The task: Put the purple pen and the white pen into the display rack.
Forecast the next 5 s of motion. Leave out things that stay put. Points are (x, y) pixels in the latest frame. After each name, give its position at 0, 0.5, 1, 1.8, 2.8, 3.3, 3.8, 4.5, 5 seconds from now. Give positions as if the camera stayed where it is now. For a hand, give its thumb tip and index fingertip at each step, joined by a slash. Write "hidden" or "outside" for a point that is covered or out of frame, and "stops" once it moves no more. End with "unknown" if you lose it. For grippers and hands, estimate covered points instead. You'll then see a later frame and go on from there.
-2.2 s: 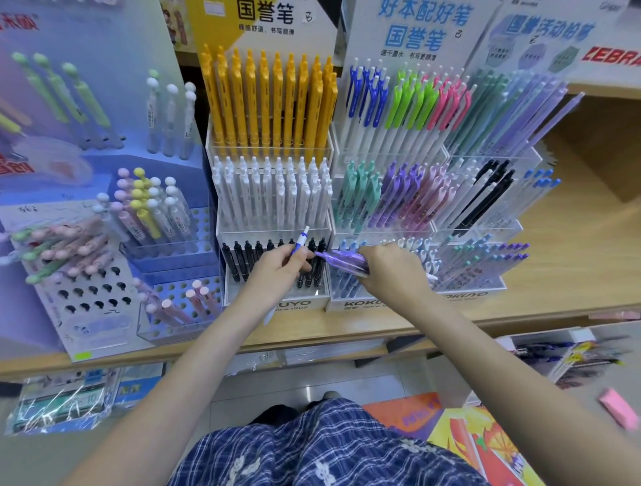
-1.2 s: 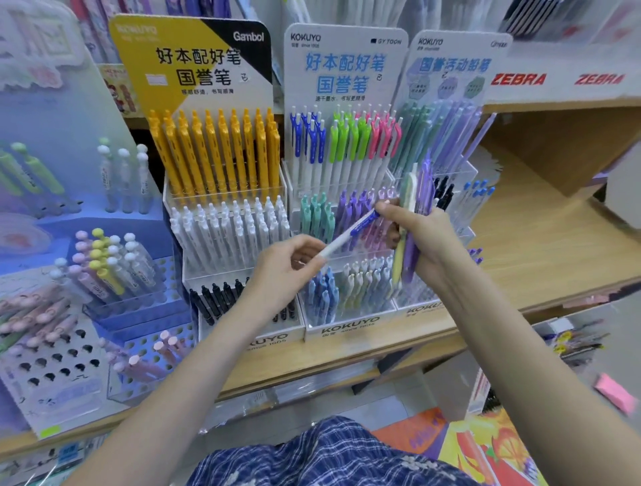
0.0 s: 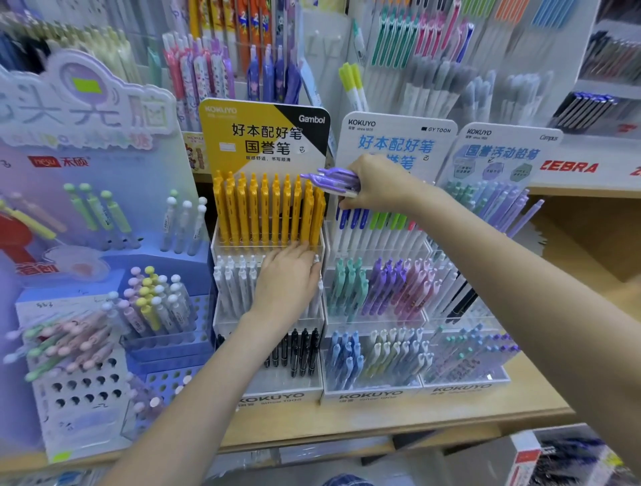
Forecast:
pale yellow and white pen: hidden (364, 260) (373, 323) (410, 364) hidden hidden hidden hidden hidden
purple pen: hidden hidden (404, 287) (434, 353) (394, 352) (379, 342) (416, 296) (405, 292) (391, 296)
purple pen: (337, 180) (367, 244) (440, 304) (456, 370) (425, 368) (409, 330) (450, 286) (433, 289) (407, 301)
white pen: hidden hidden hidden hidden (415, 351) (400, 327) (412, 309) (426, 287) (402, 301)
mint green pen: hidden hidden (422, 288) (445, 367) (409, 362) (399, 334) (435, 289) (421, 291) (402, 308)
left hand: (318, 255)/(316, 245) (359, 249)/(359, 236) (363, 276)/(363, 272) (356, 347)/(357, 322) (389, 334)/(400, 328) (379, 311)/(381, 304) (349, 302)/(349, 287) (326, 316)/(335, 313) (325, 316)/(334, 314)
right hand: (340, 206)/(356, 197) (342, 280)/(371, 267) (396, 304)/(396, 302) (418, 360)/(428, 382) (384, 354)/(397, 374) (381, 336)/(394, 346) (407, 292)/(416, 300) (404, 289)/(418, 310) (394, 302)/(399, 316)

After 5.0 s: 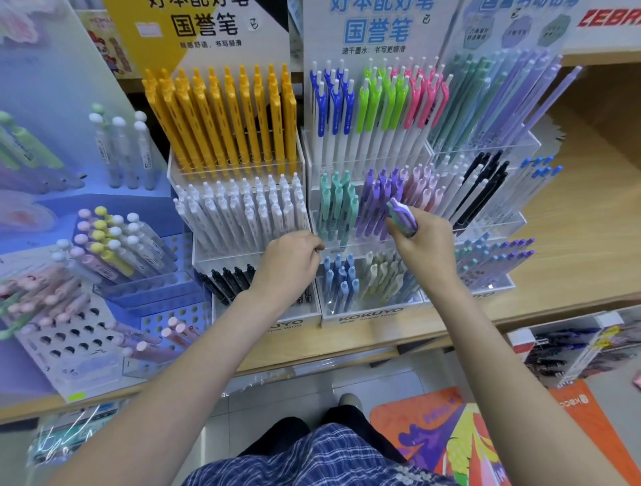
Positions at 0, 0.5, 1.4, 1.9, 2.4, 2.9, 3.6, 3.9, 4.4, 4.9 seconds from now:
purple pen: (405, 215) (422, 180) (415, 170) (441, 169) (429, 186) (419, 198) (408, 200) (398, 200) (401, 202) (388, 199)
white pen: (399, 216) hidden hidden hidden (412, 193) (335, 188) (328, 212) (324, 210) (328, 219) (314, 209)
mint green pen: (400, 223) (412, 188) (407, 178) (430, 177) (393, 210) (317, 200) (309, 223) (305, 221) (310, 228) (293, 220)
left hand: (313, 242)/(324, 239) (311, 243)/(323, 240) (312, 244)/(323, 239) (316, 243)/(327, 233) (400, 235)/(397, 244) (322, 221)/(325, 243) (315, 239)/(314, 261) (310, 239)/(311, 261) (315, 246)/(314, 268) (298, 240)/(302, 261)
right hand: (390, 219)/(397, 233) (395, 188)/(416, 203) (404, 189)/(411, 192) (394, 191)/(419, 196) (396, 157)/(407, 197) (463, 155)/(453, 161) (412, 178)/(428, 180) (394, 186)/(413, 188) (391, 217)/(409, 219) (384, 195)/(397, 192)

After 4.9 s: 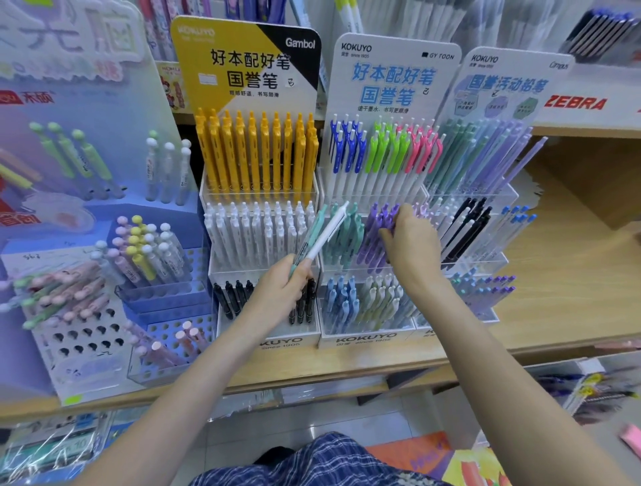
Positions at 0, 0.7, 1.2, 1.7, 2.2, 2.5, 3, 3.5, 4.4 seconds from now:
white pen: (327, 233) (356, 238) (277, 239) (264, 232) hidden hidden hidden hidden hidden
mint green pen: (307, 241) (272, 237) (234, 248) (219, 245) (239, 261) (297, 252) (355, 245) (346, 239) hidden
left hand: (310, 259)/(311, 278) (270, 255)/(281, 262) (224, 269)/(220, 266) (213, 264)/(211, 273) (229, 278)/(235, 277) (273, 274)/(284, 260) (267, 279)/(276, 265) (267, 276)/(275, 263) (302, 271)/(316, 252)
right hand: (386, 227)/(397, 226) (384, 223)/(385, 217) (286, 230)/(290, 227) (260, 234)/(266, 242) (246, 242)/(250, 237) (329, 234)/(334, 229) (359, 239)/(368, 239) (347, 228)/(356, 238) (390, 252)/(404, 252)

